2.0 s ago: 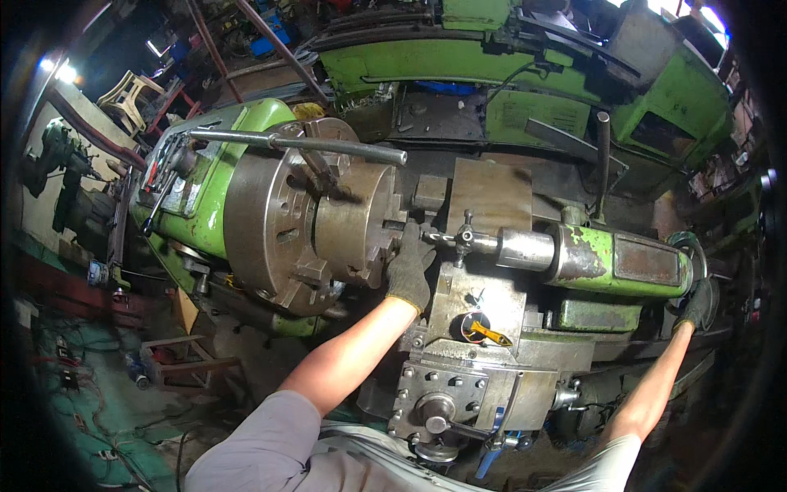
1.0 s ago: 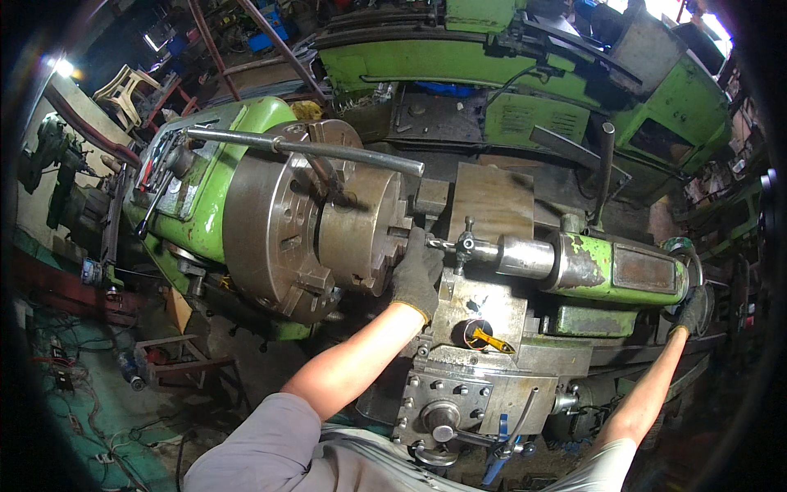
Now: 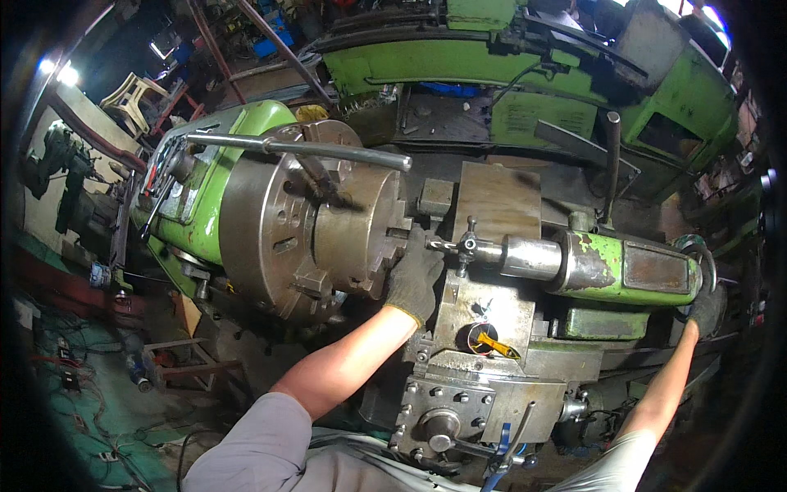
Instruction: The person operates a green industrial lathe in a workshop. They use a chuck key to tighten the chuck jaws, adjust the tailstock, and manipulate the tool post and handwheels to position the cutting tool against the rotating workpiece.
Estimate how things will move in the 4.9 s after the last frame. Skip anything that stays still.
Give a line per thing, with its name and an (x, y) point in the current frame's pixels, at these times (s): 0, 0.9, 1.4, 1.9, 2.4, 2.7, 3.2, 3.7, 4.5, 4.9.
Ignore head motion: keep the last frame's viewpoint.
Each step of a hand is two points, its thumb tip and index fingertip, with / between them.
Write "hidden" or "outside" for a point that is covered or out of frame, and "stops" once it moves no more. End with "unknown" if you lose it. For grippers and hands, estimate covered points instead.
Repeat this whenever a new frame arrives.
small round oil cup: (482, 338) (482, 338) (482, 338) (480, 333) (475, 326) (469, 323) (474, 336) (481, 337) stops
yellow-handled brush: (496, 346) (496, 346) (484, 337) (484, 337) (470, 354) (472, 352) (471, 353) (479, 351) stops
tailstock handwheel: (698, 277) (698, 292) (698, 292) (698, 292) (698, 292) (698, 292) (698, 292) (698, 292) (699, 274) (707, 296)
left hand: (407, 238)/(426, 232) (442, 290)/(448, 272) (459, 313)/(462, 289) (469, 356)/(483, 313) (464, 347)/(486, 324) (467, 341)/(489, 316) (467, 349)/(488, 323) (460, 330)/(478, 300) (440, 320)/(452, 294) (454, 351)/(475, 303)
right hand: (709, 278)/(714, 285) (568, 346)/(589, 313) (501, 342)/(505, 334) (501, 349)/(501, 330) (504, 344)/(498, 321) (511, 347)/(508, 330) (520, 347)/(524, 337) (505, 361)/(526, 327) (710, 271)/(713, 278) (689, 276)/(701, 270)

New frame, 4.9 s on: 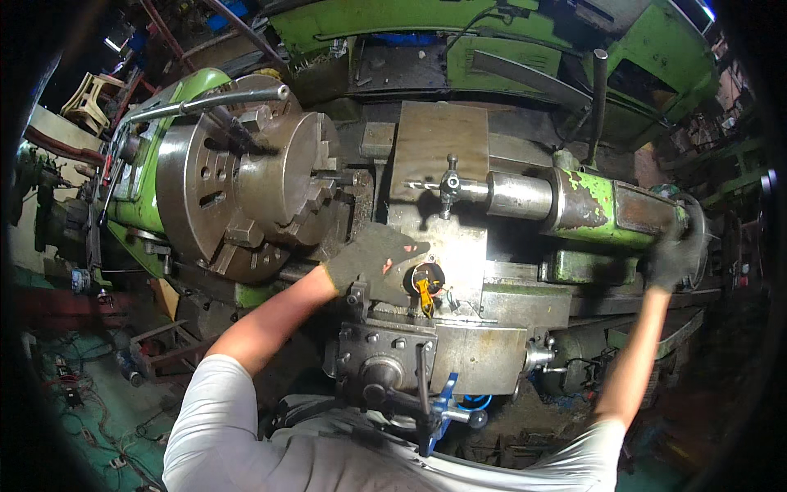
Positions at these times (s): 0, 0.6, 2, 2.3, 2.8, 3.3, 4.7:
yellow-handled brush: (424, 295) (419, 284) (441, 283) stops
small metal pin: (450, 300) (447, 285) (473, 260) (488, 259) (395, 185) (372, 176) (385, 189)
left hand: (407, 297)/(426, 244) (424, 276)/(442, 242) (395, 270)/(398, 241) (408, 282)/(413, 243) (361, 271)/(374, 251) (352, 281)/(359, 257) (363, 175)/(392, 179)
right hand: (666, 217)/(680, 212) (453, 300)/(456, 279) (485, 253)/(485, 255) (503, 257)/(497, 265) (414, 194)/(415, 188) (405, 188)/(396, 190) (402, 202)/(393, 185)

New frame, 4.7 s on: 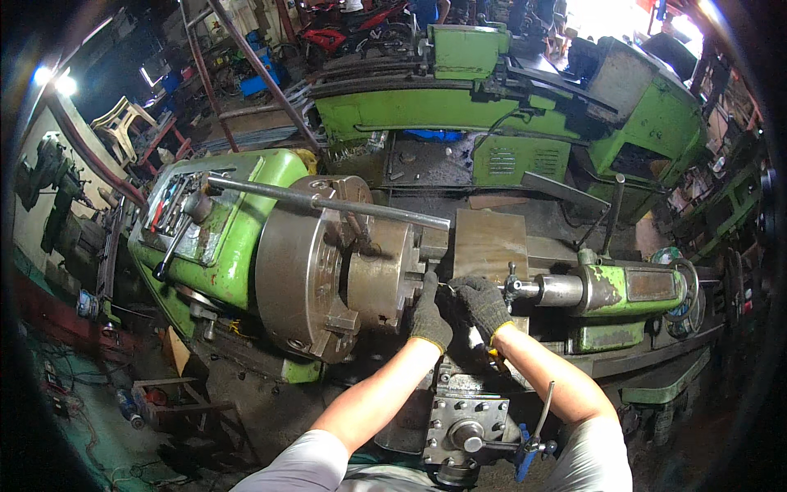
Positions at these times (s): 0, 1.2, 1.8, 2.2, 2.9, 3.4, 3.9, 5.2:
small round oil cup: (494, 351) (494, 351) (494, 351) (493, 350) (485, 341) (482, 333) (477, 309) (482, 294)
yellow-handled brush: (496, 357) hidden hidden (496, 360) (495, 342) (497, 337) (511, 307) (516, 285)
small metal pin: (448, 288) (446, 290) (483, 318) (509, 339) hidden hidden hidden hidden
left hand: (427, 275)/(450, 279) (428, 272)/(453, 272) (464, 349)/(466, 309) (486, 369)/(500, 331) (479, 350)/(494, 323) (477, 349)/(488, 315) (480, 326)/(477, 295) (484, 314)/(488, 278)
right hand: (462, 299)/(454, 285) (457, 290)/(451, 286) (535, 336)/(537, 314) (514, 362)/(516, 337) (499, 347)/(506, 341) (507, 343)/(512, 335) (534, 311)/(530, 307) (536, 278)/(537, 273)

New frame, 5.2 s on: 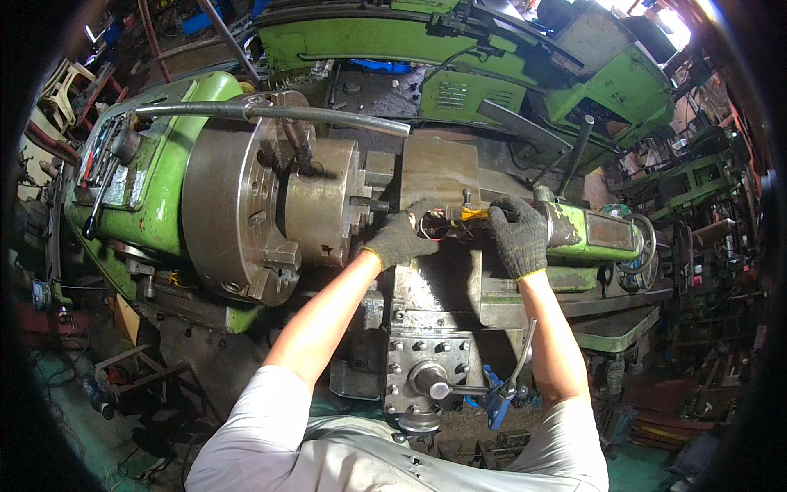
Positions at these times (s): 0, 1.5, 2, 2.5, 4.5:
small round oil cup: (433, 224) (437, 257) (444, 291) stops
yellow-handled brush: (472, 215) (466, 251) (466, 295) stops
left hand: (436, 245)/(440, 207) (426, 274)/(442, 240) (428, 310)/(450, 274) (428, 303)/(445, 261) (386, 215)/(381, 200)
right hand: (494, 209)/(495, 204) (484, 256)/(487, 241) (471, 307)/(467, 289) (491, 303)/(498, 275) (644, 247)/(639, 244)

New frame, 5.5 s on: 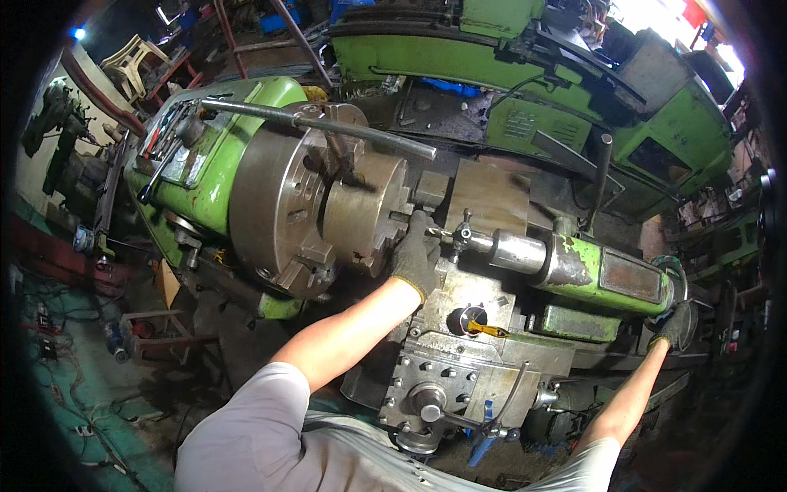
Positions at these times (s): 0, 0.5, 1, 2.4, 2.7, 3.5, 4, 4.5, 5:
long T-handle chuck key: (325, 124) (325, 124) (325, 124) (325, 124) (325, 124) (325, 124) (325, 124) (323, 116) (309, 118)
left hand: (418, 213)/(432, 221) (420, 212)/(432, 222) (414, 220)/(428, 230) (418, 217)/(428, 226) (422, 218)/(432, 217) (407, 250)/(421, 240) (440, 257)/(443, 242) (342, 123)/(333, 103) (355, 111)/(337, 102)

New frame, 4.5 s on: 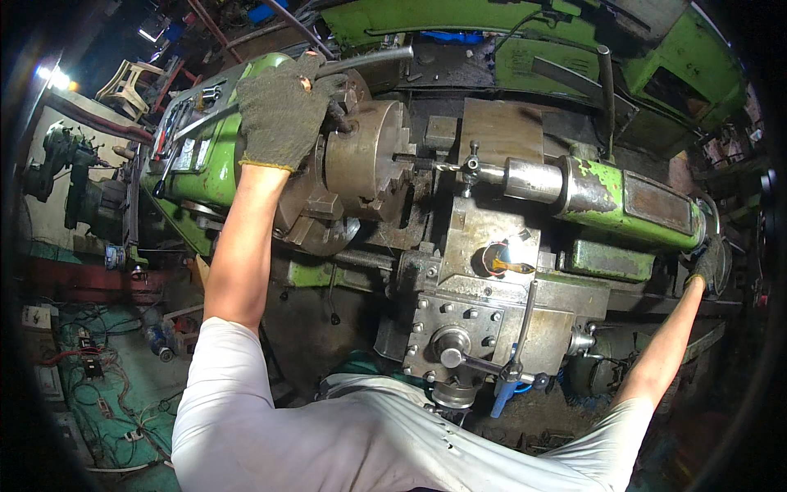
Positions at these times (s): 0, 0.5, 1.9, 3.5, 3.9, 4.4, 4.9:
left hand: (325, 79)/(313, 64) (334, 65)/(318, 62) (370, 110)/(358, 86) (434, 173)/(443, 167) (426, 160)/(444, 161) (442, 208)/(450, 191) (367, 80)/(349, 60)
right hand: (718, 233)/(711, 234) (715, 228)/(710, 228) (718, 237)/(714, 236) (719, 242)/(713, 238) (717, 236)/(713, 233) (713, 244)/(705, 239) (700, 240)/(698, 260)

